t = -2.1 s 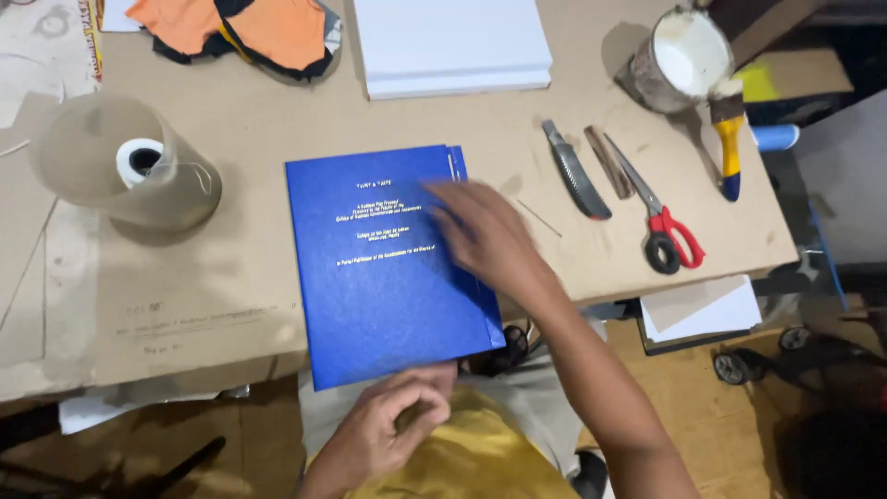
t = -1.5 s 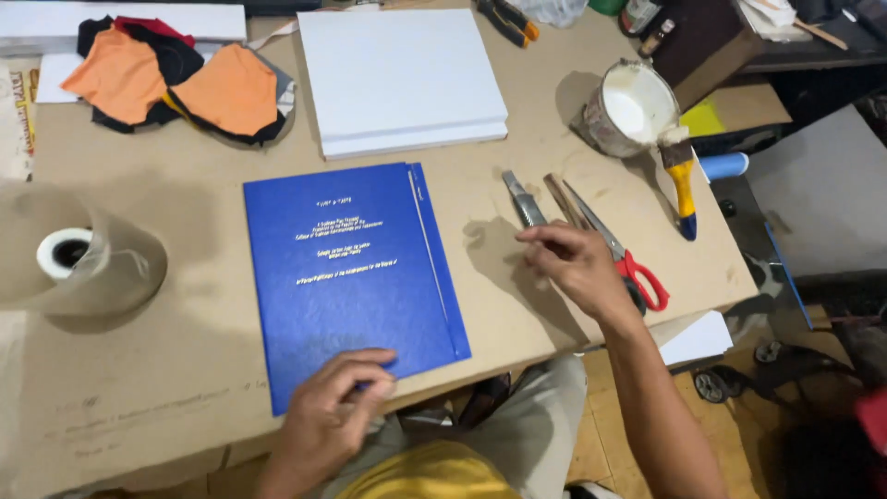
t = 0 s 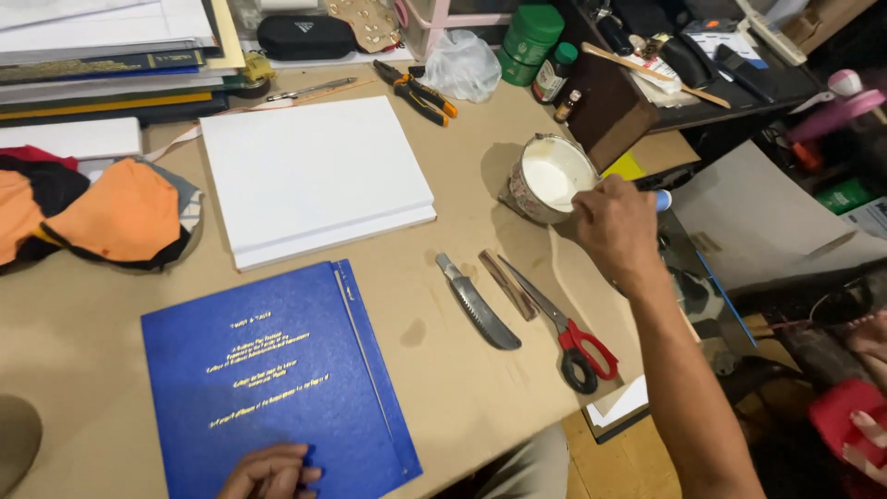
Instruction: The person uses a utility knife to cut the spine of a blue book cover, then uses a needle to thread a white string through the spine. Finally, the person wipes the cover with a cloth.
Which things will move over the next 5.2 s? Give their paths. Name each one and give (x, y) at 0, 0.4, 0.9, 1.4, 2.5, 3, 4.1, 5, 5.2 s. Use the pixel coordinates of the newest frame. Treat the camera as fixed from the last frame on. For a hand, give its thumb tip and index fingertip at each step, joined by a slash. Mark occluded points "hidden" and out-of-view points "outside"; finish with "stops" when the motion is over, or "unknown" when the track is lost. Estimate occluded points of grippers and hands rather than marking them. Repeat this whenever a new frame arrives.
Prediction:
thin needle-like stick: hidden (546, 319) (487, 382) (560, 174) (510, 372) (351, 447) (317, 461) stops
left hand: (291, 466)/(299, 471) (268, 456)/(287, 442) (283, 461)/(302, 446) (296, 470)/(305, 471) (297, 463)/(306, 449) (288, 462)/(301, 443) (290, 465)/(305, 447) stops
right hand: (583, 204)/(578, 206) (558, 321)/(551, 320) (490, 388)/(487, 386) (573, 174)/(562, 176) (520, 375)/(514, 369) (364, 446)/(359, 434) (330, 456)/(321, 452) (338, 452)/(330, 456) (338, 452)/(327, 461)

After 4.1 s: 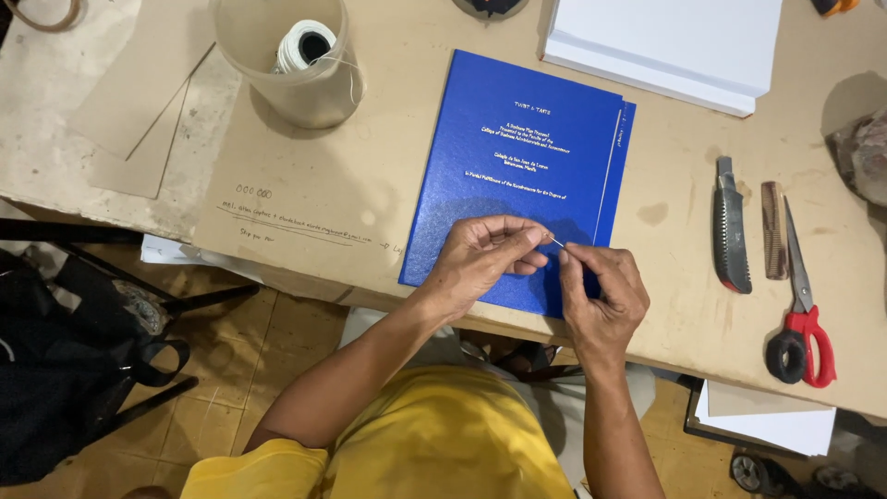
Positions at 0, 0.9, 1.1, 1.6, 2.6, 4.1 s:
left hand: (540, 233)/(546, 231) (541, 236)/(547, 234) (538, 236)/(547, 233) (537, 237)/(546, 235) (534, 238)/(544, 235) (544, 252)/(549, 241)

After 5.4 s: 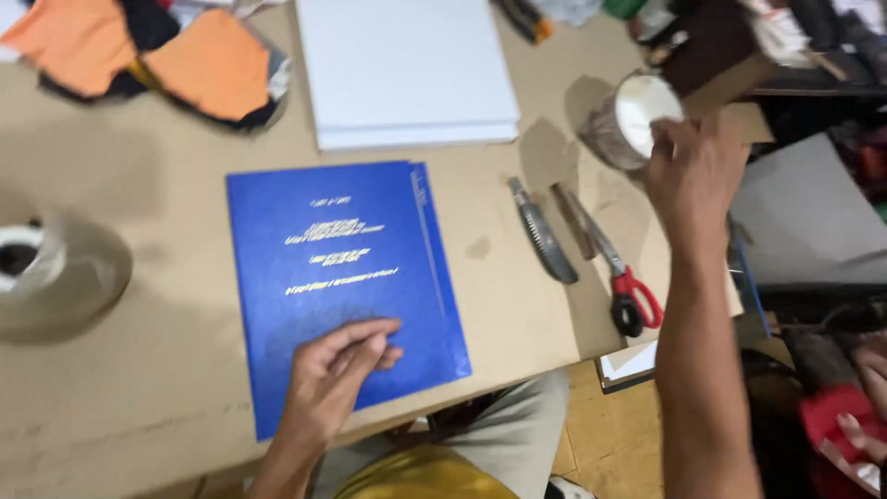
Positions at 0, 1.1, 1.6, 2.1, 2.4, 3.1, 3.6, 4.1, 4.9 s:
thin needle-like stick: hidden hidden (597, 245) (671, 157) (681, 180) (685, 178) (681, 188) (502, 294) (420, 324)
right hand: (668, 142)/(652, 135) (693, 152)/(679, 161) (607, 251)/(600, 243) (676, 168)/(669, 165) (674, 195)/(665, 200) (670, 195)/(662, 188) (676, 207)/(671, 194) (504, 298)/(500, 288) (423, 328)/(419, 317)

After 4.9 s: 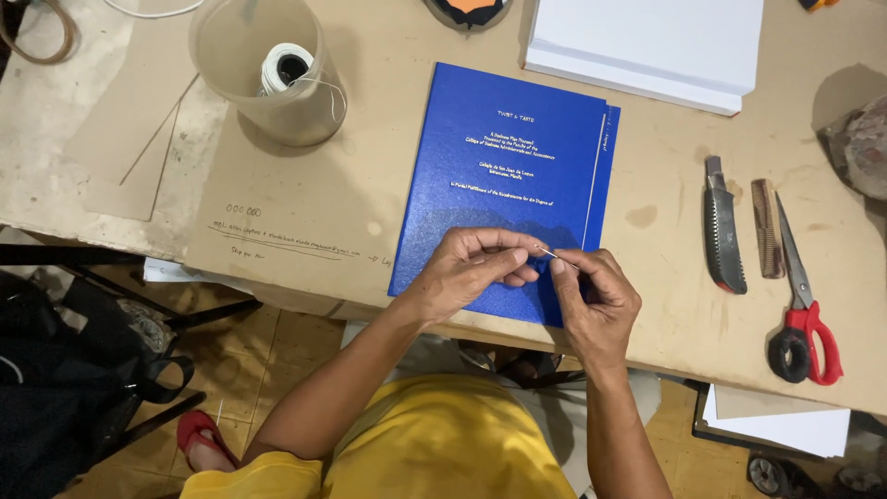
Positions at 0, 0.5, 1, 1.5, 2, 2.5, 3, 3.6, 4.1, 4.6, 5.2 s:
thin needle-like stick: (553, 255) (551, 254) (552, 257) (544, 256) (542, 256) (554, 258) (638, 274) (546, 277) (543, 280) (558, 284) (557, 276)
left hand: (526, 255)/(541, 244) (524, 257)/(542, 245) (521, 258)/(538, 247) (522, 258)/(537, 246) (517, 254)/(536, 243) (518, 252)/(535, 238) (519, 268)/(534, 251) (524, 272)/(536, 255) (522, 278)/(533, 261) (526, 274)/(535, 251) (540, 293)/(549, 278)
right hand: (554, 260)/(555, 248) (554, 259)/(554, 247) (557, 260)/(560, 250) (547, 262)/(551, 251) (548, 261)/(552, 250) (560, 264)/(565, 254) (644, 290)/(647, 285) (556, 289)/(559, 281) (553, 290)/(549, 280) (569, 295)/(563, 283) (568, 285)/(561, 275)

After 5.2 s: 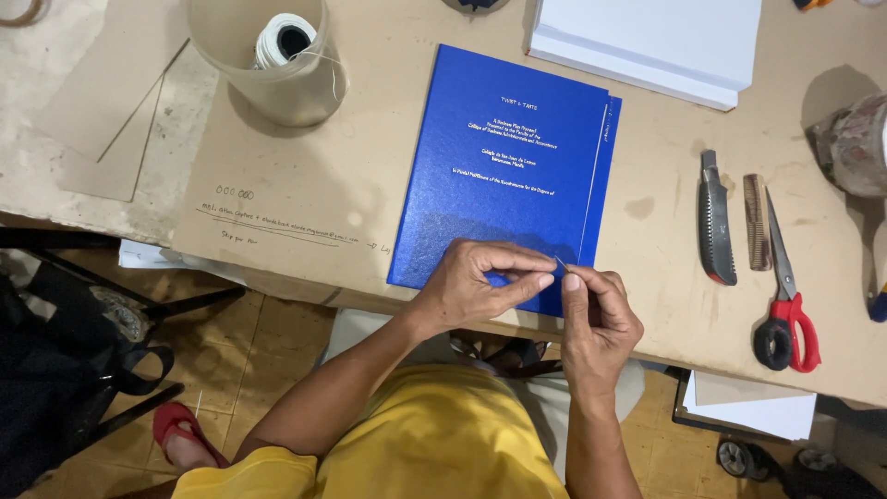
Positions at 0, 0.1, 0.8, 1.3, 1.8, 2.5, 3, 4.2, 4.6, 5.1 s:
thin needle-like stick: (563, 265) (562, 265) (576, 276) (562, 315) (556, 314) (555, 316) (554, 318) (572, 294) stops
left hand: (547, 282)/(557, 267) (545, 279)/(557, 265) (544, 288)/(543, 277) (537, 319)/(532, 318) (525, 315)/(522, 321) (524, 314)/(519, 318) (527, 316)/(518, 317) (558, 299)/(570, 284) (556, 293)/(572, 283) (554, 293)/(569, 283)
right hand: (573, 274)/(567, 264) (570, 274)/(565, 264) (587, 283)/(585, 271) (575, 317)/(567, 311) (569, 317)/(559, 309) (569, 318)/(560, 312) (568, 318)/(560, 310) (581, 299)/(580, 290) stops

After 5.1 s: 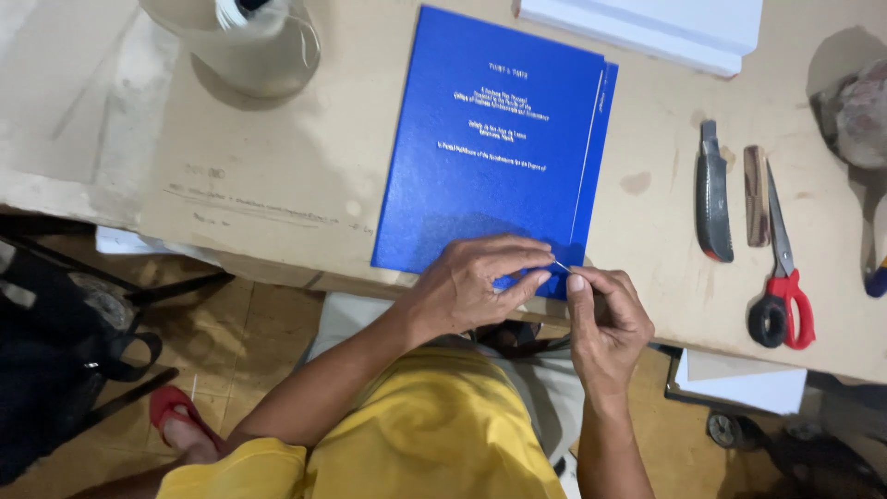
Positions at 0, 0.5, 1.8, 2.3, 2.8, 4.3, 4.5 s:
blue book cover with gold lettering: (498, 152) (491, 173) (490, 196) stops
thin needle-like stick: (564, 268) (568, 235) (523, 222) stops
left hand: (542, 273)/(558, 263) (459, 240)/(448, 234) (480, 251)/(467, 252) (482, 246)/(472, 248) (495, 245)/(487, 245) (501, 244)/(495, 240) (501, 243)/(495, 240)
right hand: (575, 273)/(573, 265) (582, 254)/(581, 234) (533, 239)/(529, 227) stops

